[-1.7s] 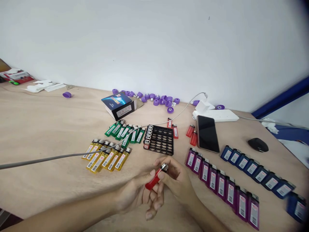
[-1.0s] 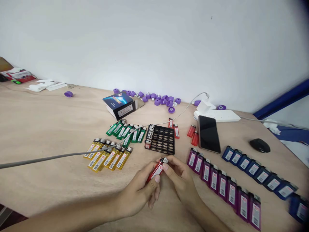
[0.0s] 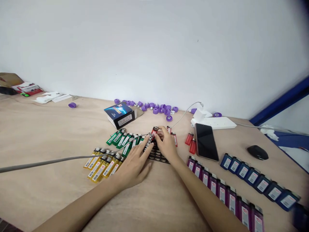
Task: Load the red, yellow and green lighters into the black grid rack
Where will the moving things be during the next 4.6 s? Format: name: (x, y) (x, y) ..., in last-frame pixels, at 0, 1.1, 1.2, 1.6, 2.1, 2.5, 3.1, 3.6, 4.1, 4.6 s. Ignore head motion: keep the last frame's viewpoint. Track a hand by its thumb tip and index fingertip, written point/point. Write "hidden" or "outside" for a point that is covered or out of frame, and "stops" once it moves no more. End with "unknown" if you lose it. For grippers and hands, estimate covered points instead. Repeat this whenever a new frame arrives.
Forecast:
red lighter: (175, 140) (175, 140) (175, 140) (175, 140) (175, 142) (180, 140) (192, 137) (170, 188) (172, 182) (169, 180)
red lighter: (169, 130) (169, 130) (169, 130) (169, 130) (169, 130) (165, 132) (180, 142) (148, 193) (147, 185) (146, 177)
left hand: (149, 161)/(155, 143) (148, 163)/(155, 142) (148, 163)/(155, 143) (147, 161)/(154, 143) (150, 188)/(160, 177) (150, 195)/(162, 187) (156, 193)/(161, 186) (163, 191)/(165, 197) (158, 177)/(154, 185) (156, 172)/(152, 186)
right hand: (155, 133)/(154, 129) (155, 138)/(150, 136) (156, 140)/(149, 137) (175, 130)/(172, 128) (170, 132)/(174, 131) (168, 128)/(171, 125) (184, 137)/(184, 134) (168, 174)/(161, 171) (169, 170)/(165, 184) (164, 174)/(164, 189)

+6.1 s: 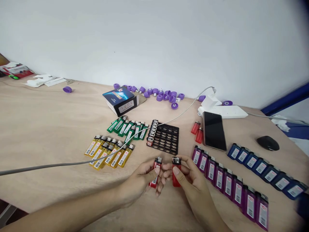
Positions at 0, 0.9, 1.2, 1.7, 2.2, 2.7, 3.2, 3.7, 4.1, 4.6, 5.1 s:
red lighter: (177, 172) (175, 167) (177, 122) (161, 117) (159, 118) (156, 122) (156, 120) hidden hidden hidden hidden
red lighter: (155, 173) (152, 173) (141, 156) (137, 136) (138, 142) (141, 151) (131, 163) (154, 188) (153, 187) (152, 183) (152, 183)
red lighter: (196, 128) (196, 128) (196, 128) (196, 128) (196, 128) (196, 128) (196, 128) (196, 128) (196, 128) (194, 129) (184, 135)
left hand: (165, 166)/(167, 173) (172, 181)/(154, 192) (152, 148)/(149, 159) (145, 130)/(147, 136) (146, 136)/(151, 132) (146, 145)/(155, 133) (146, 155)/(141, 169) (168, 201)/(160, 196) (169, 196)/(161, 192) (166, 184)/(164, 187) (166, 185)/(164, 189)
right hand: (173, 165)/(172, 159) (177, 163)/(175, 156) (178, 117)/(176, 120) (159, 114)/(157, 116) (158, 117)/(156, 118) (160, 123)/(156, 128) (170, 132)/(164, 130) (152, 178)/(146, 175) (154, 178)/(147, 175) (196, 127)/(194, 126) (185, 128)/(187, 125)

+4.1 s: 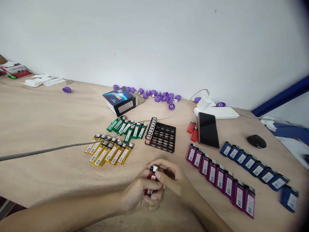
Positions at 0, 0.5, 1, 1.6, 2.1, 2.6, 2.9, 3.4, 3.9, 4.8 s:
red lighter: (151, 180) (150, 177) (150, 177) (150, 177) (149, 177) (148, 171) (148, 167) (148, 171) (148, 171) (144, 156)
red lighter: (191, 128) (190, 128) (181, 134) (194, 131) (188, 128) (144, 168) (147, 162) (148, 167) (148, 166) (143, 151)
red lighter: (195, 135) hidden hidden hidden (195, 134) (180, 174) (167, 173) (159, 163) (158, 162) (159, 115)
left hand: (165, 188)/(158, 185) (163, 176)/(162, 181) (163, 178)/(161, 182) (163, 178)/(161, 182) (160, 175)/(162, 178) (160, 164)/(162, 160) (165, 167)/(156, 174) (167, 172)/(160, 175) (167, 172)/(160, 178) (151, 150)/(150, 133)
right hand: (152, 172)/(146, 170) (191, 127)/(190, 125) (181, 128)/(184, 125) (194, 133)/(196, 135) (187, 136)/(189, 142) (160, 165)/(163, 178) (174, 149)/(168, 158) (162, 149)/(155, 150) (161, 147)/(153, 150) (159, 113)/(158, 110)

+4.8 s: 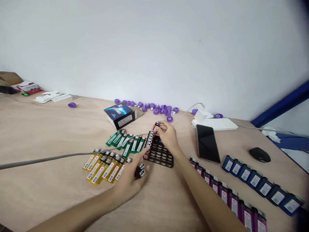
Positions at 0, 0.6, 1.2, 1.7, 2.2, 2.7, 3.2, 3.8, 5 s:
red lighter: (141, 173) (141, 175) (141, 175) (137, 174) (157, 195) (157, 193) (160, 197) (165, 184) (153, 130)
red lighter: (140, 168) (140, 169) (140, 169) (136, 169) (148, 197) (148, 193) (150, 192) (151, 195) (141, 171)
red lighter: (156, 128) (154, 129) (152, 132) (151, 133) hidden hidden hidden hidden hidden
left hand: (148, 166)/(147, 148) (147, 168)/(148, 149) (147, 168)/(149, 149) (151, 171)/(149, 157) (164, 196)/(168, 204) (167, 199)/(170, 197) (161, 193)/(164, 193) (159, 196)/(162, 203) (142, 171)/(144, 147)
right hand: (156, 127)/(155, 123) (154, 129)/(153, 126) (155, 134)/(148, 130) (166, 139)/(165, 134) (154, 181)/(152, 181) (157, 177)/(151, 177) (167, 174)/(165, 184) (168, 167)/(167, 167) (155, 128)/(151, 123)

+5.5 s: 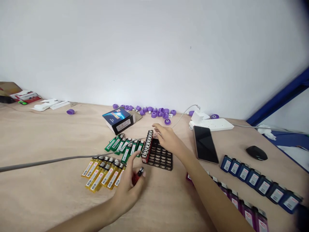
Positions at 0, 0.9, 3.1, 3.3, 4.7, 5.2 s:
red lighter: (138, 174) (181, 149) (185, 152) stops
left hand: (143, 172)/(138, 152) (158, 197)/(151, 211) (125, 197)/(120, 171) (129, 206)/(123, 175) (145, 214)/(149, 183) (154, 201)/(162, 175)
right hand: (157, 133)/(150, 128) (182, 141)/(180, 142) unknown

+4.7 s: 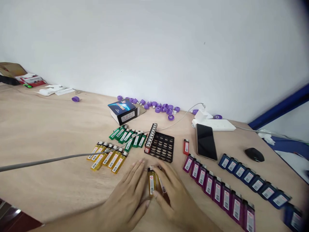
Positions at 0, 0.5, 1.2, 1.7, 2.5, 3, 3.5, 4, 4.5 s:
yellow lighter: (163, 186) (162, 182) (169, 185) (174, 167) (158, 148) (157, 149) (156, 147) (154, 150) (154, 150)
yellow lighter: hidden (139, 166) (132, 186) (132, 186) hidden hidden hidden hidden (138, 174)
left hand: (146, 196)/(152, 170) (155, 186)/(164, 165) (147, 161)/(152, 142) (147, 161)/(153, 142) (146, 162)/(152, 142) (146, 163)/(152, 142) (147, 163)/(152, 141) (143, 165)/(146, 143) (141, 179)/(142, 182)
right hand: (159, 191)/(152, 168) (164, 188)/(153, 169) (166, 188)/(166, 175) (163, 167)/(164, 158) (161, 139)/(158, 141) (158, 144)/(156, 141) (155, 149)/(154, 137) (157, 160)/(158, 153) (151, 180)/(150, 180)

